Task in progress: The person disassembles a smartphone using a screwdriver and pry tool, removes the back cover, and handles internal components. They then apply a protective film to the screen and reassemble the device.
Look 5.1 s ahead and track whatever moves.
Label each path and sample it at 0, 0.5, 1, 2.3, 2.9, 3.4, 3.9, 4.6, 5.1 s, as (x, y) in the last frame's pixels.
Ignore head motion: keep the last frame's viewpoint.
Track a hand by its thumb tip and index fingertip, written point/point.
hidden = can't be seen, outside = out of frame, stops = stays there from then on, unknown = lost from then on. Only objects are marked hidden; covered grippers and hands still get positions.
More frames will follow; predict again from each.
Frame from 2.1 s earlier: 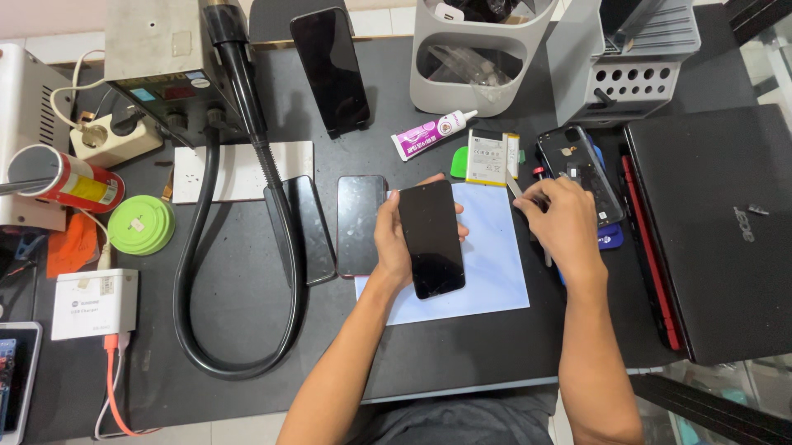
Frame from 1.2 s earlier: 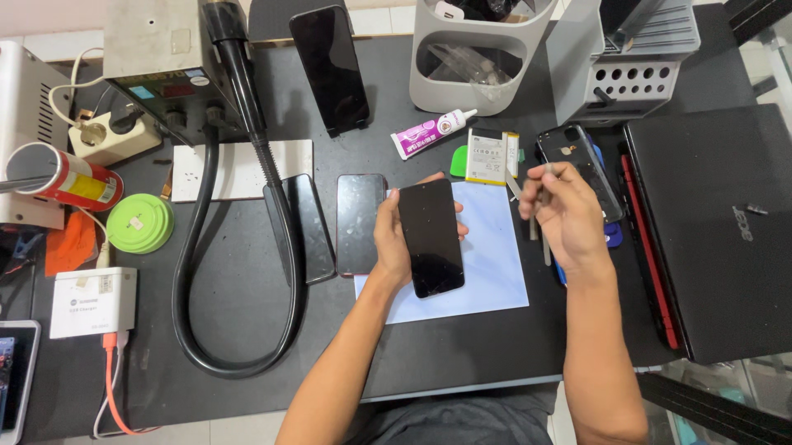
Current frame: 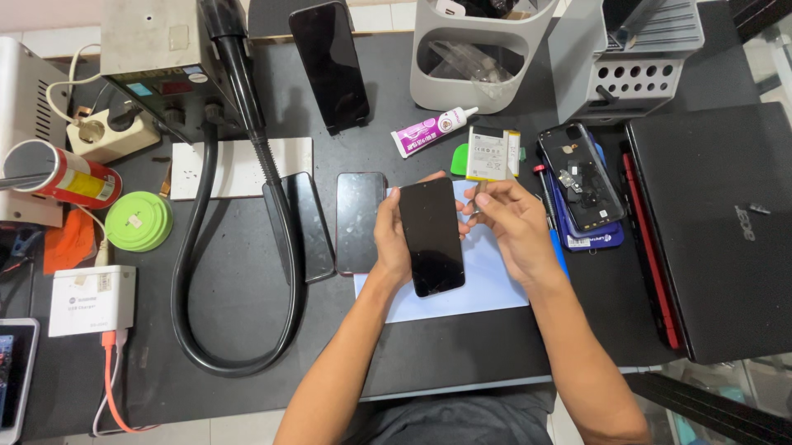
thin metal pry blade: (476, 198) (468, 197) (464, 194) (458, 190) stops
left hand: (393, 187)/(444, 174) (398, 189)/(449, 179) (399, 189)/(450, 178) (400, 190)/(445, 179) (395, 191)/(443, 178) (392, 188)/(444, 178) (393, 189)/(447, 178) (397, 185)/(445, 179) (413, 193)/(406, 168)
right hand: (483, 200)/(480, 195) (470, 202)/(469, 197) (466, 203)/(469, 199) (459, 200)/(462, 204) (460, 198)/(460, 198) (462, 197)/(457, 197) (463, 196)/(458, 197) (470, 193)/(465, 191) (468, 196)/(464, 190)

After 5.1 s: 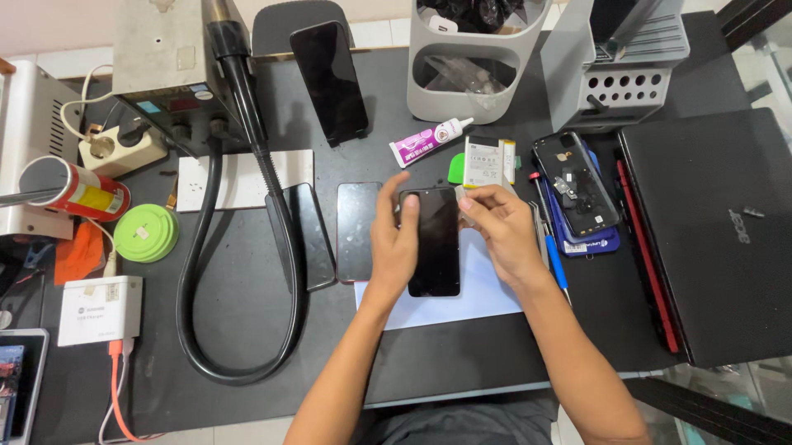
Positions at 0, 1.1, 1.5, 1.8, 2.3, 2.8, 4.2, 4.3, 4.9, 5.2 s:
black smartphone with cracked screen: (432, 241) (442, 236) (442, 240) (439, 203) (432, 181) (436, 182) (436, 198) (431, 217) (408, 223) (412, 229)
thin metal pry blade: (460, 195) (470, 222) (466, 230) (459, 188) (451, 164) (452, 163) (510, 203) (514, 226) (522, 238) (522, 238)
left hand: (412, 201)/(406, 177) (470, 243)/(434, 209) (468, 246)/(432, 213) (463, 212)/(430, 173) (454, 188)/(417, 144) (456, 188)/(424, 150) (450, 195)/(423, 160) (435, 202)/(400, 171) (404, 208)/(363, 182) (412, 211)/(372, 182)
right hand: (466, 204)/(463, 198) (475, 233)/(475, 222) (472, 241)/(475, 229) (465, 198)/(469, 188) (456, 180)/(464, 167) (457, 174)/(464, 162) (511, 212)/(516, 200) (512, 234)/(518, 223) (554, 220)/(594, 180) (553, 223)/(596, 186)

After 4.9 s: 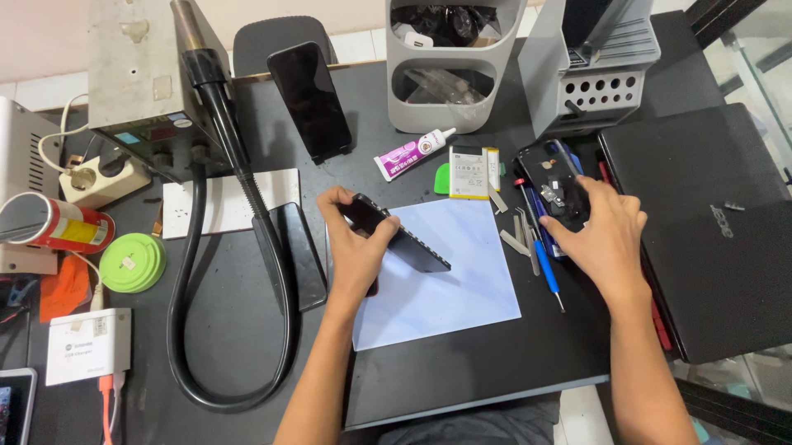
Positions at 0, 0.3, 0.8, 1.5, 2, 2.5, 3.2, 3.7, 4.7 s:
black smartphone with cracked screen: (398, 236) (403, 241) (405, 242) (406, 241) (406, 243) (403, 242) (407, 244) (429, 248) (436, 255)
dark phone back cover holding small parts: (554, 188) (561, 191) (560, 201) (563, 206) (526, 210) (569, 197) stops
black film sheet with gold lettering: hidden hidden hidden hidden (501, 177) (514, 204) (515, 196) (536, 176) (520, 337)
left hand: (393, 221)/(350, 198) (402, 223)/(360, 196) (402, 222)/(362, 196) (404, 222)/(365, 196) (406, 224)/(366, 198) (407, 229)/(365, 203) (427, 241)/(392, 218) (449, 243)/(430, 229) (454, 256)/(443, 236)
right hand: (543, 223)/(580, 181) (542, 226)/(582, 187) (545, 238)/(581, 199) (542, 246)/(585, 203) (513, 250)/(548, 206) (552, 222)/(581, 196) (525, 231)/(533, 215) (509, 244)/(518, 220) (468, 268)/(473, 252)

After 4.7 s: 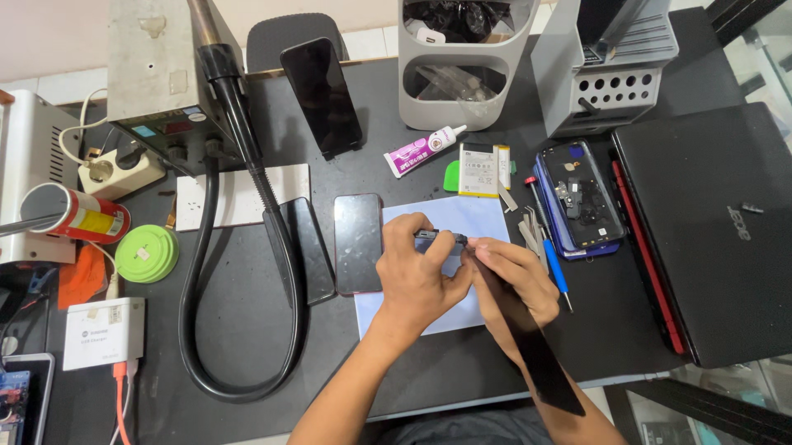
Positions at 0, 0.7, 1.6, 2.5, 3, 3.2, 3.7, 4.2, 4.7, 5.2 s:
black smartphone with cracked screen: (444, 252) (445, 253) (445, 251) (446, 236) (440, 250) (445, 253) (454, 246) (451, 239) (446, 238) (451, 232)
black film sheet with gold lettering: (527, 336) (526, 333) (526, 333) (547, 302) (570, 275) (525, 334) (555, 314) (530, 257) (549, 289) (529, 253)
left hand: (462, 254)/(451, 233) (466, 254)/(453, 235) (466, 249)/(440, 239) (466, 233)/(435, 198) (459, 244)/(436, 234) (464, 247)/(445, 237) (473, 244)/(454, 228) (474, 242)/(444, 227) (468, 245)/(433, 227) (472, 239)/(446, 207)
right hand: (476, 265)/(482, 250) (474, 256)/(479, 241) (474, 253)/(477, 242) (482, 244)/(486, 230) (479, 248)/(485, 235) (470, 255)/(477, 244) (484, 249)/(489, 239) (481, 240)/(481, 231) (478, 239)/(481, 231) (481, 230)/(481, 221)

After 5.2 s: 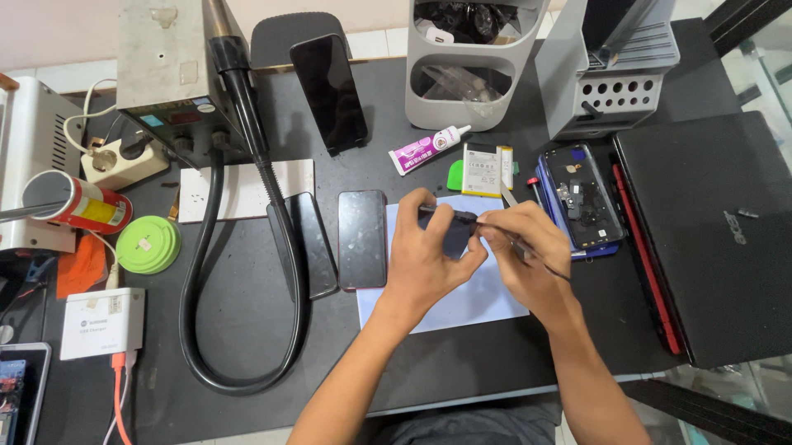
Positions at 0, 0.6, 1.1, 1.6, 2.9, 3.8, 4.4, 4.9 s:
black smartphone with cracked screen: (454, 230) (458, 227) (458, 228) (458, 229) (446, 241) (437, 213) (434, 240) (432, 236)
black film sheet with gold lettering: (530, 252) (545, 265) (474, 315) (457, 312) (548, 283) (530, 159) (503, 144) (486, 158)
left hand: (474, 237)/(450, 204) (479, 236)/(458, 206) (447, 255)/(459, 210) (449, 229)/(459, 211) (475, 250)/(440, 230) (468, 227)/(402, 180) (425, 200)/(425, 193) (413, 198)/(418, 192)
right hand: (484, 229)/(484, 219) (499, 227)/(506, 218) (483, 251)/(488, 231) (486, 254)/(476, 229) (477, 257)/(482, 244) (484, 200)/(481, 197) (472, 182)/(463, 181) (460, 199)/(450, 196)

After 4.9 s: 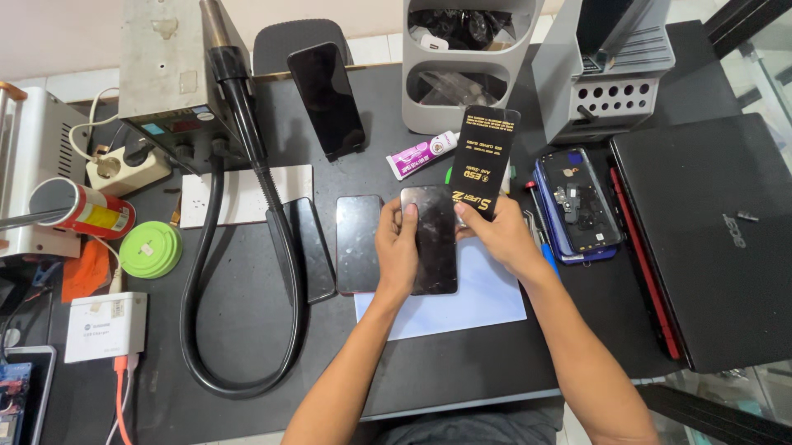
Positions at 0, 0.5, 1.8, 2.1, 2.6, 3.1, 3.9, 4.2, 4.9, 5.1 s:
black smartphone with cracked screen: (431, 240) (429, 238) (448, 250) (438, 249) (438, 247) (448, 249) (449, 244) (449, 244) (451, 247) (453, 249)
black film sheet with gold lettering: (484, 162) (471, 179) (533, 173) (518, 170) (469, 143) (483, 150) stops
left hand: (411, 202)/(417, 196) (407, 198)/(413, 193) (444, 217)/(439, 186) (435, 214)/(432, 189) (430, 211)/(430, 189) (439, 214)/(434, 204) (436, 213)/(442, 193) (438, 212)/(443, 191) (442, 215)/(447, 193) (443, 218)/(449, 197)
right hand: (458, 203)/(448, 200) (454, 227)/(449, 227) (489, 211)/(487, 211) (493, 212)/(488, 206) (465, 189)/(463, 184) (477, 199)/(471, 192) (478, 193)/(477, 191) (477, 190)/(476, 190) stops

